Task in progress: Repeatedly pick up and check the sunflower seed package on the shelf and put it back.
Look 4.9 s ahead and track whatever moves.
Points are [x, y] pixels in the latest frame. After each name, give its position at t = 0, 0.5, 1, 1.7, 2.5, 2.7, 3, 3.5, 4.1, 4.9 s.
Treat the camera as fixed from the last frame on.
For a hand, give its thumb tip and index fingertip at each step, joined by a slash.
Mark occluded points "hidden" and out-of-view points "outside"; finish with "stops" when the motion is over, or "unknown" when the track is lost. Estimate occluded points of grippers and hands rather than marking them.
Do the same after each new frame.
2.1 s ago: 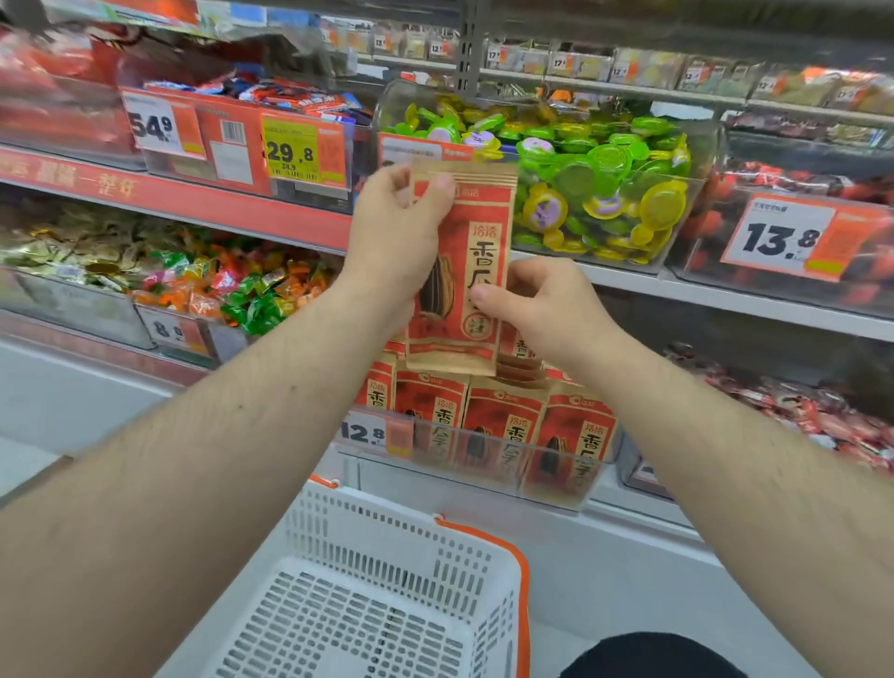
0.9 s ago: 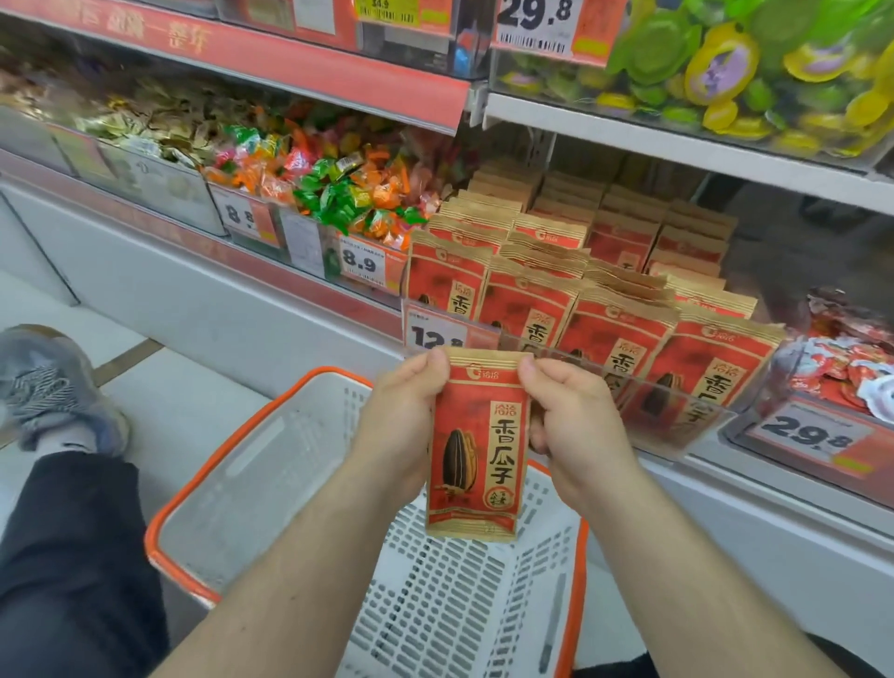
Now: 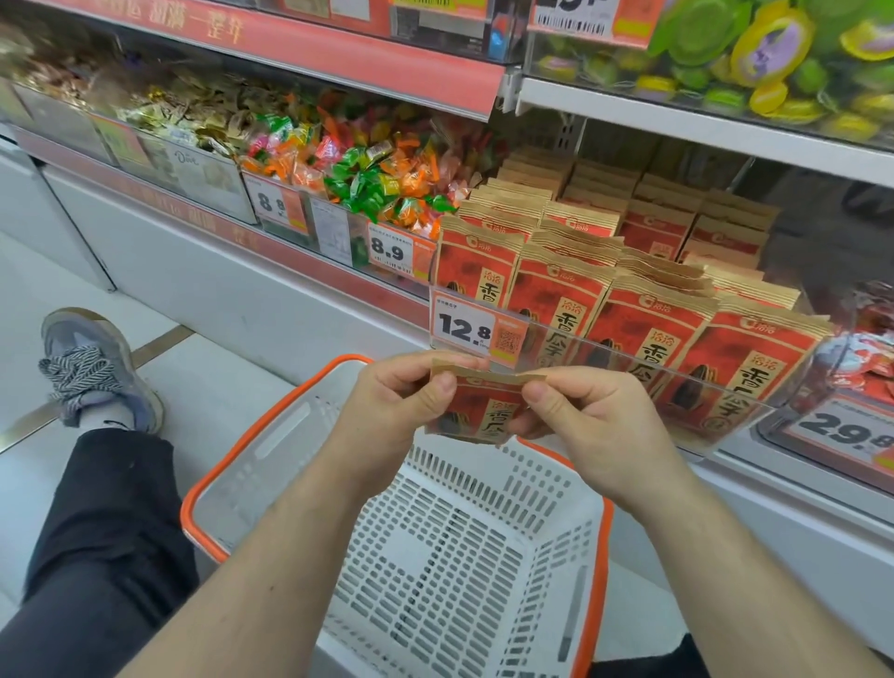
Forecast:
red and tan sunflower seed packet: [481, 405] [479, 427] [470, 413] [458, 408] [466, 473] [462, 478] [461, 466] [450, 438] [461, 453] [454, 458]
left hand: [472, 365]/[484, 357] [447, 359]/[485, 372] [438, 361]/[470, 364] [432, 375]/[459, 369] [497, 456]/[501, 414] [493, 457]/[504, 449] [485, 439]/[492, 435] [458, 403]/[453, 411] [435, 461]/[471, 409] [421, 443]/[464, 411]
right hand: [524, 382]/[503, 386] [513, 390]/[509, 426] [493, 416]/[490, 439] [494, 472]/[471, 423] [483, 409]/[482, 442] [483, 417]/[476, 446] [472, 415]/[483, 463] [472, 504]/[496, 528] [483, 434]/[512, 436] [488, 509]/[465, 421]

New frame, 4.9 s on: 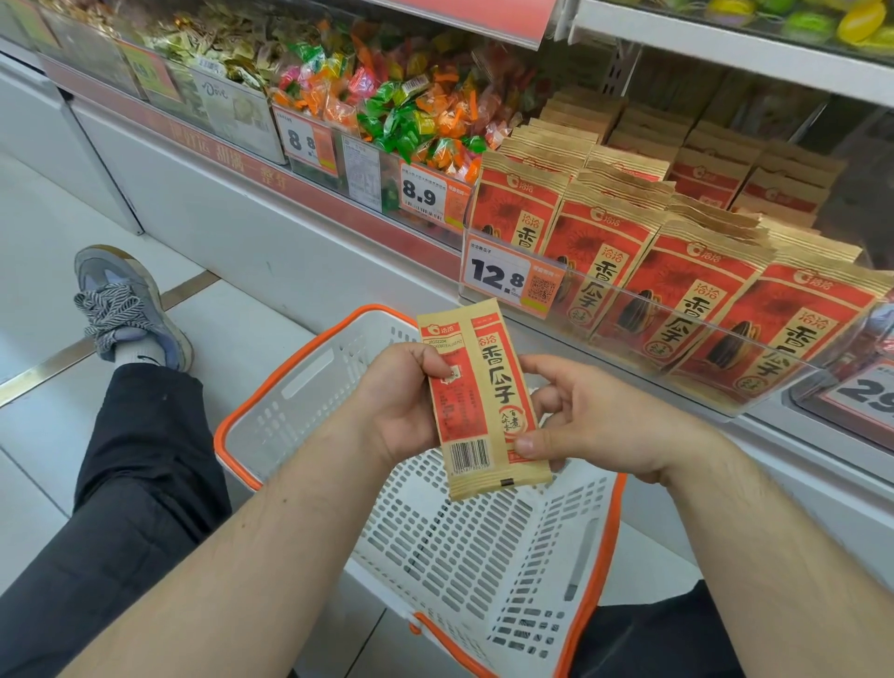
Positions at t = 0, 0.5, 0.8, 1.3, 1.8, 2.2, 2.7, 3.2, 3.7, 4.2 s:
red and tan sunflower seed packet: [482, 400] [467, 404] [488, 428] [480, 405] [479, 399] [563, 325] outside [740, 167] [744, 169] [702, 201]
left hand: [450, 382]/[493, 357] [490, 358]/[479, 360] [504, 400]/[524, 383] [485, 365]/[498, 366] [471, 361]/[508, 337] [555, 216]/[580, 273] [698, 120]/[731, 120] [710, 206]/[718, 201] [726, 213]/[690, 234] [721, 219]/[674, 244]
right hand: [514, 449]/[494, 365] [477, 421]/[472, 392] [505, 368]/[508, 402] [482, 417]/[513, 439] [497, 416]/[503, 400] [574, 328]/[579, 319] outside [763, 162]/[769, 161] [772, 166]/[777, 166] [743, 156]/[738, 163]

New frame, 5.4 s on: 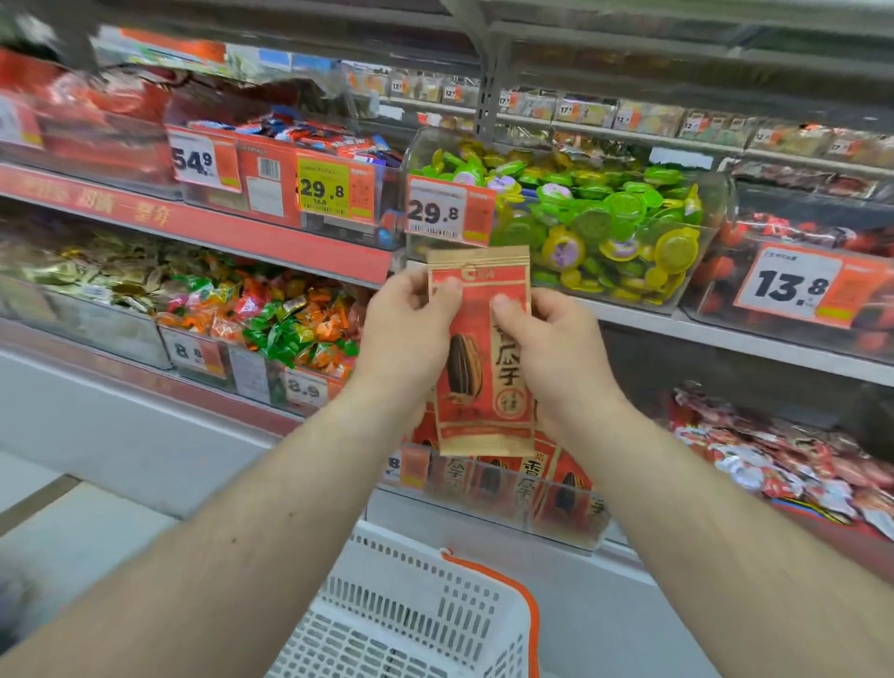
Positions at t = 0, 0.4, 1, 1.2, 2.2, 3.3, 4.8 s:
red and tan sunflower seed packet: [482, 352] [421, 516] [366, 527] [365, 527] [359, 539] [373, 592] [350, 588]
left hand: [449, 281]/[453, 275] [366, 432]/[402, 435] [325, 507]/[351, 500] [327, 514]/[354, 503] [336, 519]/[354, 513] [401, 569]/[392, 517] [329, 579]/[381, 538]
right hand: [491, 298]/[480, 308] [440, 412]/[431, 441] [403, 521]/[394, 520] [404, 519]/[396, 517] [369, 584]/[380, 553] [386, 525]/[380, 557] [360, 594]/[394, 593]

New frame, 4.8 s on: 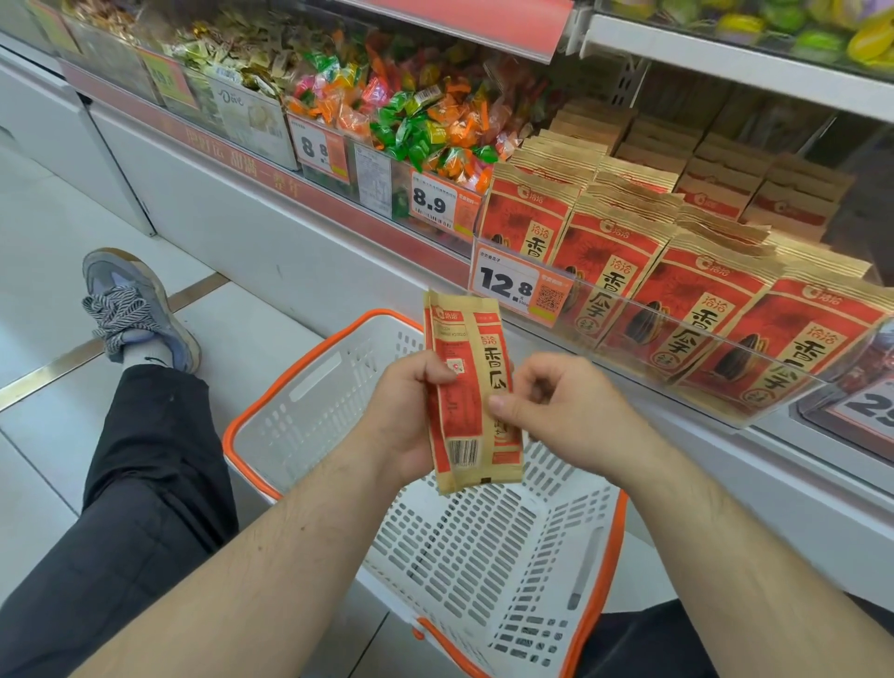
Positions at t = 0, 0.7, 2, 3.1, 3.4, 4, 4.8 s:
red and tan sunflower seed packet: [474, 393] [509, 360] [501, 400] [495, 373] [510, 364] outside [754, 163]
left hand: [456, 377]/[507, 356] [483, 430]/[508, 379] [510, 449]/[513, 371] [478, 373]/[514, 366] [467, 345]/[502, 344] [636, 140]/[673, 104] [685, 264]/[703, 241]
right hand: [483, 399]/[517, 408] [535, 348]/[537, 368] [522, 360]/[500, 387] [476, 407]/[505, 367] [519, 362]/[534, 356] outside [755, 181]/[755, 169]

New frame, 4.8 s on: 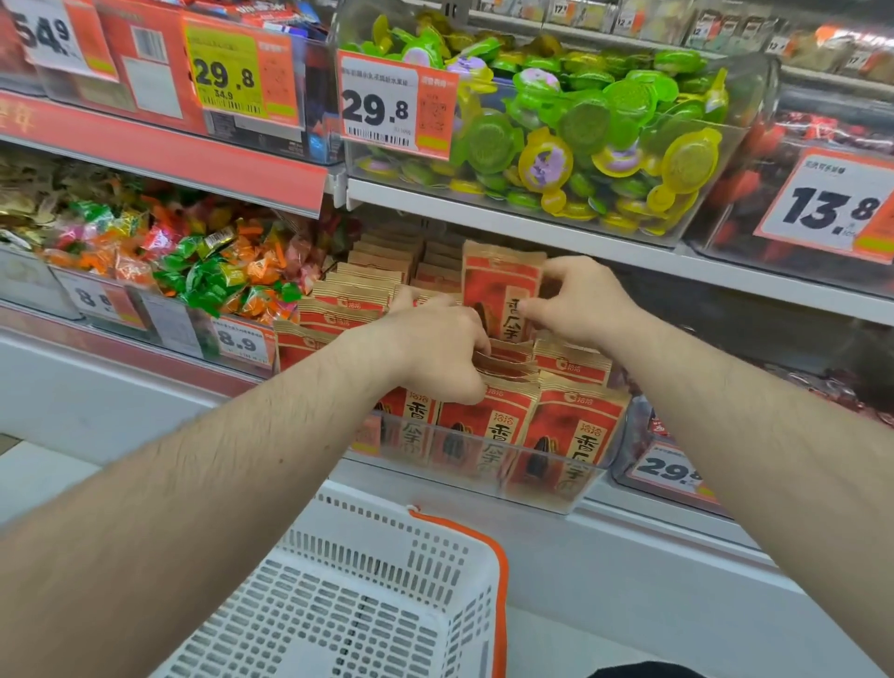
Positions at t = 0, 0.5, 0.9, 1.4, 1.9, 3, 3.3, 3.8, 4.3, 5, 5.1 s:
red and tan sunflower seed packet: [500, 296] [497, 305] [499, 323] [492, 327] stops
red and tan sunflower seed packet: hidden hidden hidden hidden [456, 212] [352, 569] [353, 568] [348, 554] [332, 526] [310, 533] [300, 547]
left hand: [473, 385]/[491, 353] [474, 384]/[487, 356] [477, 388]/[488, 353] [496, 340]/[500, 327] [389, 163]/[400, 129] [300, 477]/[328, 475] [301, 472]/[331, 469] [309, 509]/[337, 493] [315, 539]/[327, 481] [334, 556]/[323, 504] [343, 567]/[325, 524]
right hand: [515, 300]/[513, 290] [531, 297]/[530, 295] [521, 333]/[526, 332] [512, 268]/[533, 298] [468, 255]/[472, 242] [392, 457]/[366, 482] [384, 471]/[369, 508] [373, 498]/[370, 541] [343, 580]/[355, 555] [326, 637]/[323, 560] [310, 633]/[310, 579]

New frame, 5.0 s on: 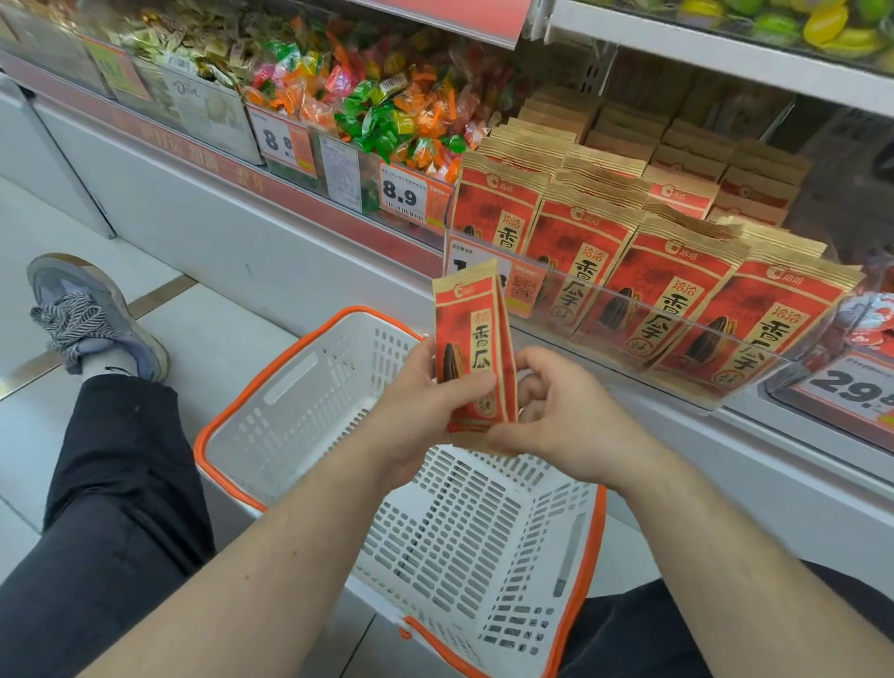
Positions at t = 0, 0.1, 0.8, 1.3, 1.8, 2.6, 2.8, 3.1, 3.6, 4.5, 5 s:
red and tan sunflower seed packet: [474, 358] [464, 368] [505, 415] [480, 387] [477, 374] [481, 384] [487, 395] [493, 400] [469, 372] [479, 427] [485, 436]
left hand: [492, 382]/[480, 341] [500, 391]/[478, 360] [505, 450]/[529, 404] [493, 412]/[499, 390] [484, 396]/[494, 372] [456, 364]/[509, 361] [455, 351]/[505, 365] [456, 356]/[505, 369] [421, 330]/[485, 348] [496, 426]/[508, 378] [492, 424]/[524, 401]
right hand: [483, 441]/[486, 380] [473, 432]/[474, 392] [527, 347]/[515, 374] [518, 357]/[516, 397] [496, 432]/[510, 465] [487, 385]/[497, 367] [512, 345]/[507, 366] [542, 340]/[530, 366] [497, 415]/[497, 405] [500, 362]/[498, 385] [503, 371]/[509, 390]

